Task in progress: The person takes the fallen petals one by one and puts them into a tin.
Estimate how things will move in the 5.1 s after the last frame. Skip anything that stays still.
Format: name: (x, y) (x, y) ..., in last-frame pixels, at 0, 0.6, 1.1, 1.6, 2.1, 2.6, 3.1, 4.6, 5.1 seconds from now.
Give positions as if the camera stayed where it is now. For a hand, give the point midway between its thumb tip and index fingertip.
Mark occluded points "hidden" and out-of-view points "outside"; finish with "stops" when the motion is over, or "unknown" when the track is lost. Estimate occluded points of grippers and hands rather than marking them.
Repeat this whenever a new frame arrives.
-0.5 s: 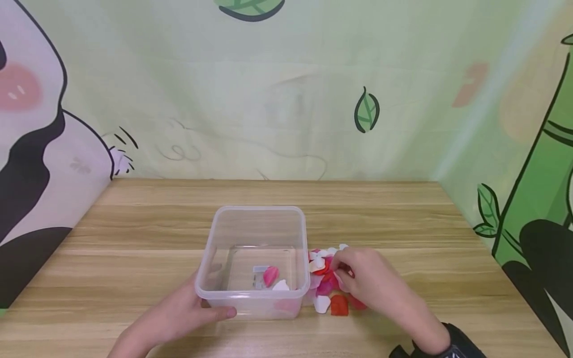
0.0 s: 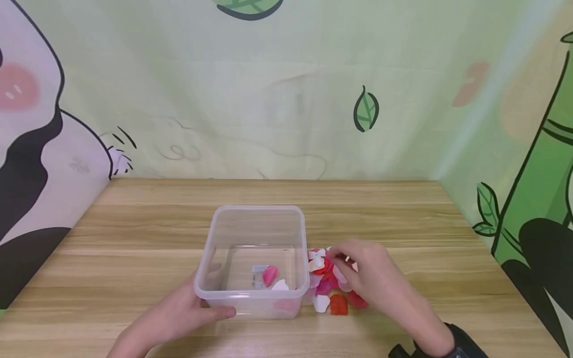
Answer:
small pink petal: (329, 257) (311, 253) (298, 263) (287, 268) (285, 304) stops
white petal: (360, 277) (360, 277) (360, 277) (360, 277) (360, 277) (360, 277) (360, 277) (359, 290) (357, 282)
right hand: (322, 256) (308, 256) (296, 264) (288, 267) (291, 264) (317, 249) (338, 257) (353, 276) (348, 272)

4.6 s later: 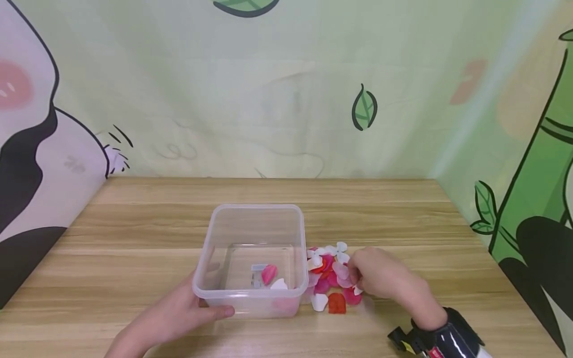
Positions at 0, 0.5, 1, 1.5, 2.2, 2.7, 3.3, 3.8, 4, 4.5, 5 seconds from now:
white petal: (358, 289) (356, 281) (348, 270) (343, 260) (325, 246) (300, 258) (276, 284) stops
right hand: (352, 274) (346, 271) (340, 261) (337, 253) (324, 242) (301, 254) (297, 256) (325, 255) (332, 265) (343, 282) (341, 283)

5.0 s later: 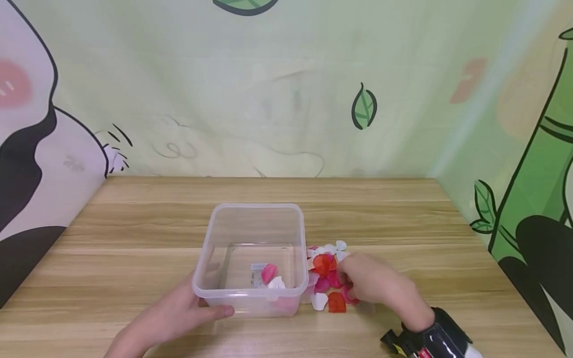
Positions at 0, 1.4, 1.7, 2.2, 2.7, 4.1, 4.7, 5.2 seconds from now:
bright pink petal: (350, 294) (349, 260) (338, 251) (315, 245) (298, 250) (257, 282) stops
right hand: (341, 282) (341, 261) (333, 248) (315, 242) (300, 249) (339, 259) (333, 286) (327, 289)

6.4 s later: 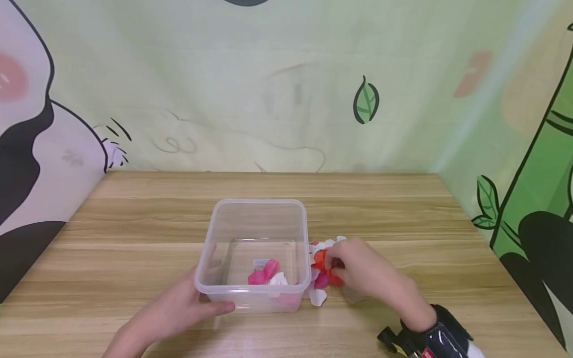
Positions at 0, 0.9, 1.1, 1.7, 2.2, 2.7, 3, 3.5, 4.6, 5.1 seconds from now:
orange-red petal: (335, 276) (316, 245) (308, 250) (290, 269) (285, 287) stops
pale translucent petal: (352, 295) (352, 295) (352, 295) (352, 295) (352, 295) (352, 295) (352, 295) (350, 292) (348, 287) (345, 277)
right hand: (325, 264) (311, 241) (304, 245) (287, 262) (295, 254) (315, 248) (336, 273) (345, 281) (342, 274) (340, 269)

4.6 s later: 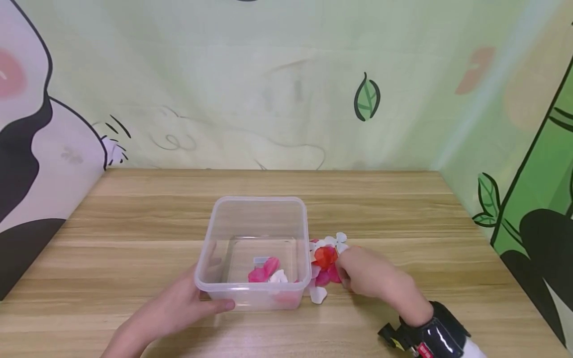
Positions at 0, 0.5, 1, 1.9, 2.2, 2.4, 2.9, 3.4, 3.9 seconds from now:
pale translucent petal: (348, 284) (346, 275) (334, 247) (295, 244) (287, 251) hidden hidden hidden hidden
right hand: (342, 272) (340, 267) (328, 244) (294, 245) (285, 250) (283, 252) (289, 246) (315, 227) (318, 236)

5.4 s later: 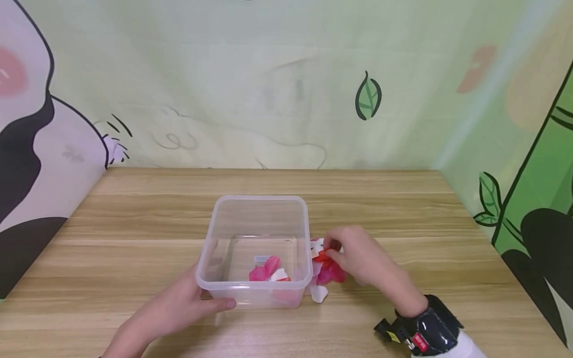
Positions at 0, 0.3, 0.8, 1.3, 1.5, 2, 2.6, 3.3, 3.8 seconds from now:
orange-red petal: (325, 256) (328, 251) (326, 233) (319, 231) (311, 236) (295, 253) (285, 271) stops
right hand: (319, 248) (322, 245) (322, 230) (317, 227) (310, 232) (294, 246) (309, 229) (335, 241) (343, 250)

